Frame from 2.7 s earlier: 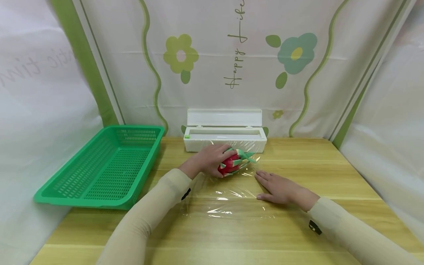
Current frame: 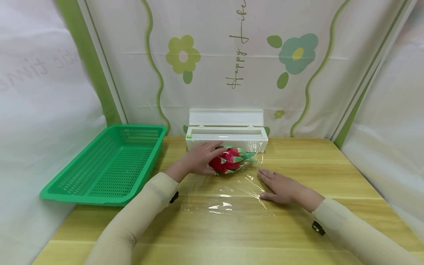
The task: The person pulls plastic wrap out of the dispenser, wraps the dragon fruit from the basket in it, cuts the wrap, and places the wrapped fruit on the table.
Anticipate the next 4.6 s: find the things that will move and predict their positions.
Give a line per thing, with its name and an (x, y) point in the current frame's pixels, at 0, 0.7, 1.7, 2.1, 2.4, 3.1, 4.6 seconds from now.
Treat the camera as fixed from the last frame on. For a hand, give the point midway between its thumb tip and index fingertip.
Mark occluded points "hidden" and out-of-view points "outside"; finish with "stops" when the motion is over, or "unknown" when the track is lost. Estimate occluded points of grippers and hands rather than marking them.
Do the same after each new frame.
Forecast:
left hand: (221, 163) (207, 172) (192, 198) (189, 205) (189, 208) (189, 210) (188, 203)
right hand: (260, 186) (267, 190) (271, 204) (269, 209) (269, 210) (267, 212) (267, 208)

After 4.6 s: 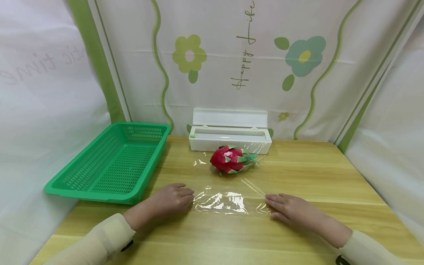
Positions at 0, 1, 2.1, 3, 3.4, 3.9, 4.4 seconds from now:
clear plastic wrap sheet: (230, 184) (230, 184) (230, 177) (232, 168) (233, 164) stops
left hand: (191, 203) (192, 208) (191, 192) (194, 172) (196, 162) (197, 152) (195, 149)
right hand: (270, 211) (271, 212) (274, 202) (278, 179) (279, 170) (277, 160) (272, 156)

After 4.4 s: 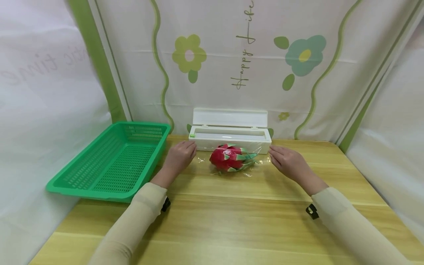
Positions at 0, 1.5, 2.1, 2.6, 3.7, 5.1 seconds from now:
left hand: (195, 147) (216, 159) (221, 168) (222, 165) (224, 164) (224, 161)
right hand: (272, 155) (267, 149) (267, 149) (268, 150) (243, 162) (235, 160)

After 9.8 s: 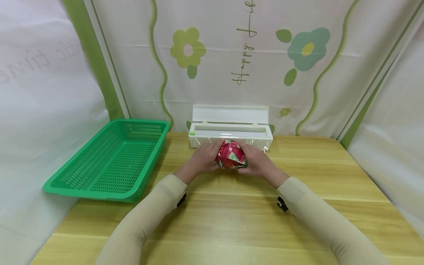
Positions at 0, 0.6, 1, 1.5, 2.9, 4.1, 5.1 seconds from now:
left hand: (224, 154) (224, 156) (225, 156) (226, 154) (222, 160) (230, 151) (217, 146)

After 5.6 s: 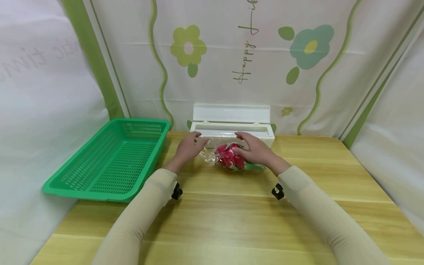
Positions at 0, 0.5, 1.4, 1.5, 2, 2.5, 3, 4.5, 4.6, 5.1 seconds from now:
clear plastic wrap sheet: (229, 155) (210, 154) stops
left hand: (204, 136) (191, 133) (192, 136) stops
right hand: (234, 142) (223, 126) (197, 129) (196, 130) (193, 131) (193, 130) (191, 132) (194, 133) stops

